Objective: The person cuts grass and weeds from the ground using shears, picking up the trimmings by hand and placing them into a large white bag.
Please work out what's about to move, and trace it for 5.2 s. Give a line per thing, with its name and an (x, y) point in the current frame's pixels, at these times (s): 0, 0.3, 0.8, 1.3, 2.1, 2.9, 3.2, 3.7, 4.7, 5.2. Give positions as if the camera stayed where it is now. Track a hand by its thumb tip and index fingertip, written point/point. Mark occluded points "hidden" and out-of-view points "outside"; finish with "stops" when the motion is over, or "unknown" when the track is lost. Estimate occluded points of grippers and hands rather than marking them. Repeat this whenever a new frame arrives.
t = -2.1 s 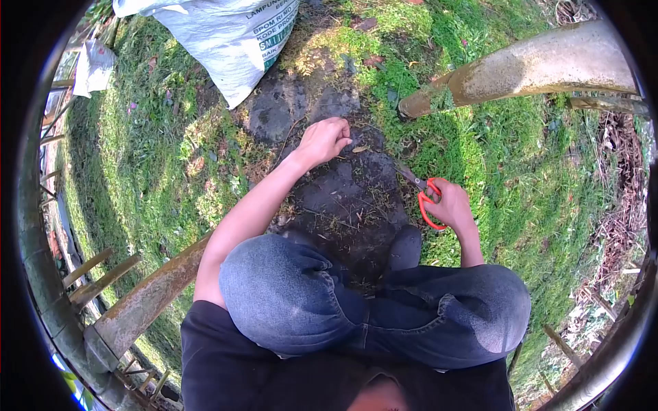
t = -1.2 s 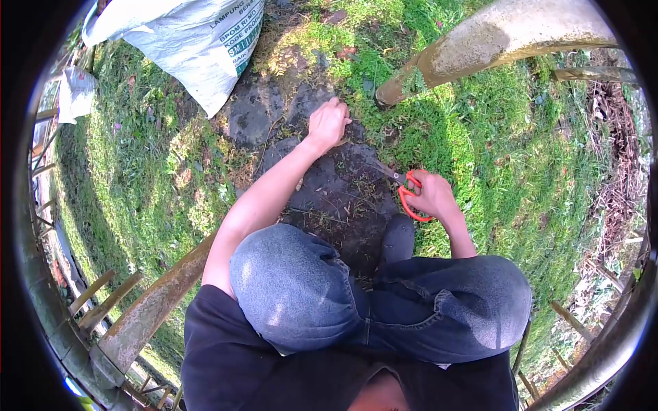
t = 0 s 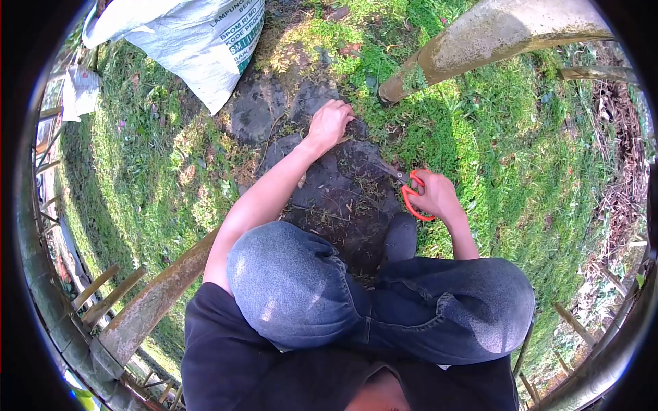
orange-handled shears: (405, 181) (404, 180) (396, 168) (389, 137) (441, 191) (473, 195) (469, 188) (470, 174) (471, 174) (476, 182)
small dark twig: (351, 117) (342, 115) (293, 59) hidden hidden hidden hidden hidden hidden hidden
bunch of grass trimmings: hidden hidden hidden hidden hidden hidden hidden (441, 111) (442, 100) (463, 115)
left hand: (350, 117)/(349, 115) (337, 113)/(336, 110) (292, 67)/(287, 69) unknown
right hand: (411, 193)/(421, 189) (411, 193)/(420, 188) (399, 174)/(408, 170) (393, 148)/(403, 140) (440, 196)/(448, 199) (465, 198)/(466, 202) (459, 192)/(462, 196) (471, 177)/(471, 181) (471, 176)/(471, 182) (477, 185)/(477, 192)

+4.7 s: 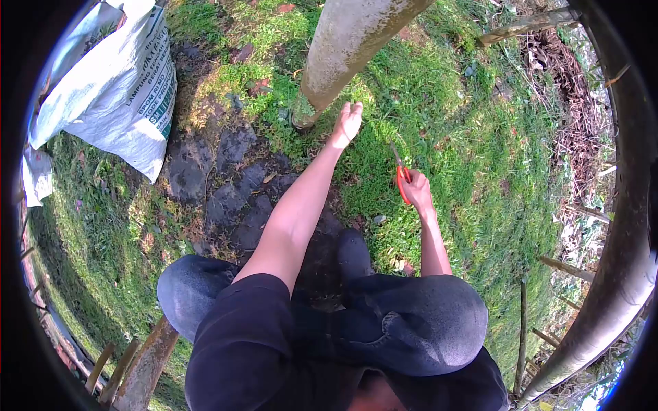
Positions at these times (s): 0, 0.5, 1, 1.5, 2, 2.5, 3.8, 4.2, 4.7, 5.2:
orange-handled shears: (401, 173) (409, 178) (410, 180) (411, 182) (415, 183) (411, 183) (411, 181) (415, 181) (417, 170) (416, 176)
bunch of grass trimmings: (357, 109) (381, 117) (379, 117) (382, 122) (381, 130) (397, 137) (377, 131) (385, 133) (396, 122) (399, 123)
left hand: (362, 109)/(357, 109) (382, 116)/(377, 114) (378, 124)/(377, 116) (380, 125)/(377, 122) (382, 134)/(375, 122) (392, 141)/(396, 130) (375, 134)/(373, 130) (389, 137)/(378, 134) (399, 122)/(389, 112) (400, 121)/(393, 112)
right hand: (400, 174)/(403, 180) (409, 181)/(413, 187) (406, 184)/(413, 186) (408, 184)/(412, 188) (411, 186)/(415, 190) (409, 188)/(412, 190) (407, 186)/(412, 189) (412, 184)/(416, 189) (415, 173)/(422, 180) (414, 181)/(419, 187)

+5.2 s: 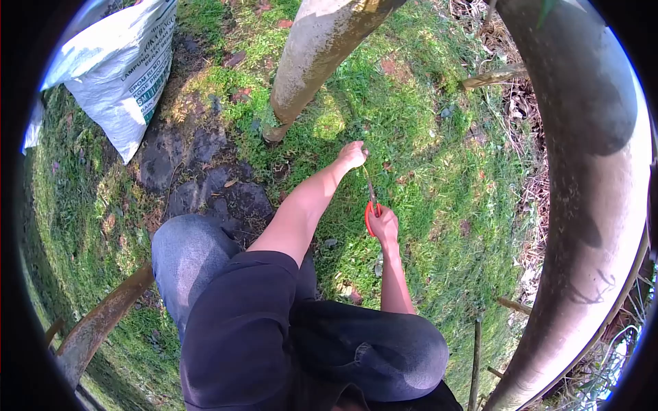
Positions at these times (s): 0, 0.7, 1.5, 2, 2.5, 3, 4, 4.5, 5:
orange-handled shears: (372, 204) (373, 207) (373, 214) (374, 216) (368, 214) (361, 209) (355, 198) (358, 195) (353, 205)
bunch of grass trimmings: (365, 152) (351, 160) (358, 174) (357, 171) (346, 159) (331, 151) (345, 153) (333, 154) (325, 177)
left hand: (366, 150)/(361, 141) (351, 163)/(348, 165) (355, 183)/(358, 173) (354, 175)/(356, 167) (352, 160)/(341, 153) (331, 153)/(331, 152) (347, 157)/(344, 150) (337, 154)/(329, 148) (328, 182)/(311, 179)
right hand: (369, 209)/(374, 215) (370, 210)/(373, 215) (369, 216)/(374, 228) (371, 219)/(374, 229) (365, 217)/(368, 222) (357, 211)/(363, 216) (355, 208)/(363, 208) (356, 201)/(364, 203) (349, 212)/(358, 214)

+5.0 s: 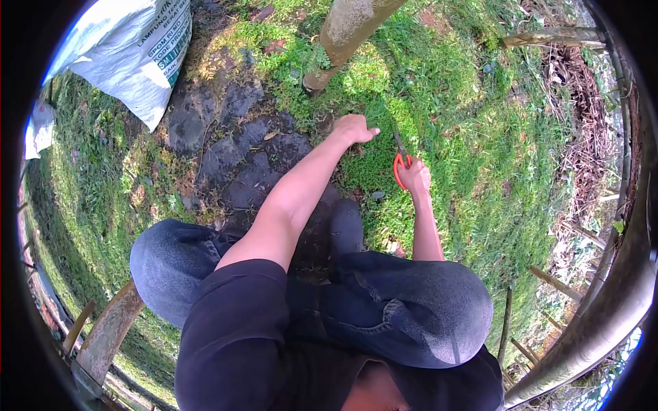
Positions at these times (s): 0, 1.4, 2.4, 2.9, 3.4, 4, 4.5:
orange-handled shears: (402, 156) (378, 154) (394, 156) (388, 146) (384, 128) (376, 121) (383, 123)
bunch of grass trimmings: (372, 126) (336, 114) (364, 127) (354, 118) (363, 121) (350, 115) (347, 115)
left hand: (376, 132)/(357, 129) (339, 117)/(334, 119) (367, 133)/(358, 130) (357, 124)/(349, 121) (367, 123)/(359, 119) (357, 116)/(347, 110) (352, 119)/(346, 117)
right hand: (399, 163)/(407, 166) (375, 158)/(381, 162) (385, 157)/(390, 164) (378, 150)/(383, 156) (374, 135)/(374, 129) (364, 124)/(369, 121) (370, 122)/(377, 124)

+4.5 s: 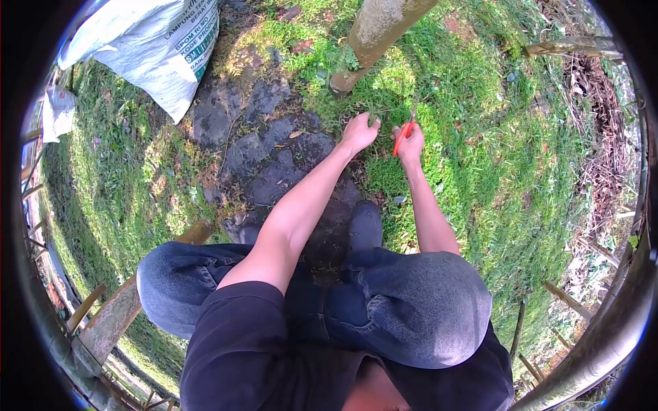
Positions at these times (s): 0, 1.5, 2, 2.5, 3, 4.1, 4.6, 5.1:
orange-handled shears: (408, 127) (432, 150) (420, 176) (421, 171) (437, 168) (428, 180) (440, 168) (419, 178)
bunch of grass trimmings: (372, 118) (394, 115) (385, 115) (397, 149) (413, 162) (400, 151) (423, 164) (391, 123)
left hand: (378, 122)/(371, 120) (401, 119)/(379, 124) (391, 127)/(365, 128) (403, 156)/(390, 162) (415, 171)/(408, 164) (403, 158)/(393, 153) (429, 171)/(417, 170) (399, 125)/(386, 132)
right hand: (395, 126)/(401, 128) (420, 144)/(426, 147) (403, 181)/(416, 177) (407, 172)/(417, 176) (421, 167)/(427, 168) (417, 180)/(425, 182) (423, 173)/(430, 172) (408, 182)/(416, 178)

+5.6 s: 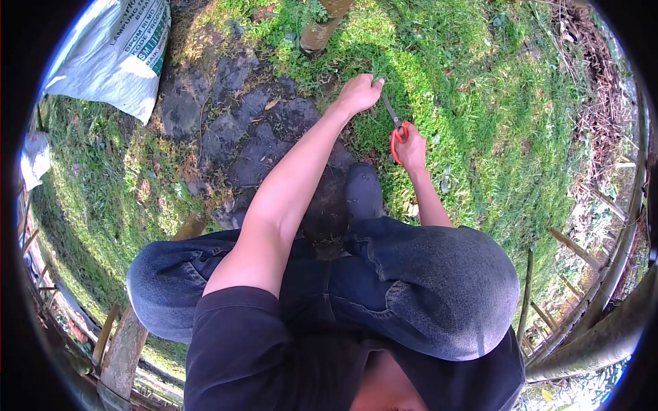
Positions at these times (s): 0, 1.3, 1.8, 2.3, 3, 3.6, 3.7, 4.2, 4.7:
orange-handled shears: (398, 128) (425, 117) (417, 139) (404, 140) (427, 124) (434, 117) (447, 120) (470, 133) (441, 125)
bunch of grass trimmings: (376, 78) (407, 116) (380, 91) (382, 94) (403, 107) (404, 112) (403, 105) (378, 82) (377, 77)
left hand: (385, 80)/(371, 90) (416, 121)/(399, 126) (387, 92)/(378, 105) (388, 95)/(379, 107) (412, 107)/(395, 121) (406, 115)/(395, 124) (399, 109)/(388, 118) (384, 83)/(381, 94) (384, 78)/(383, 91)
right hand: (396, 135)/(403, 133) (409, 124)/(416, 121) (402, 146)/(415, 145) (400, 147)/(406, 145) (415, 137)/(423, 135) (416, 124)/(423, 122) (426, 120)/(432, 121) (455, 126)/(460, 131) (428, 123)/(438, 122)

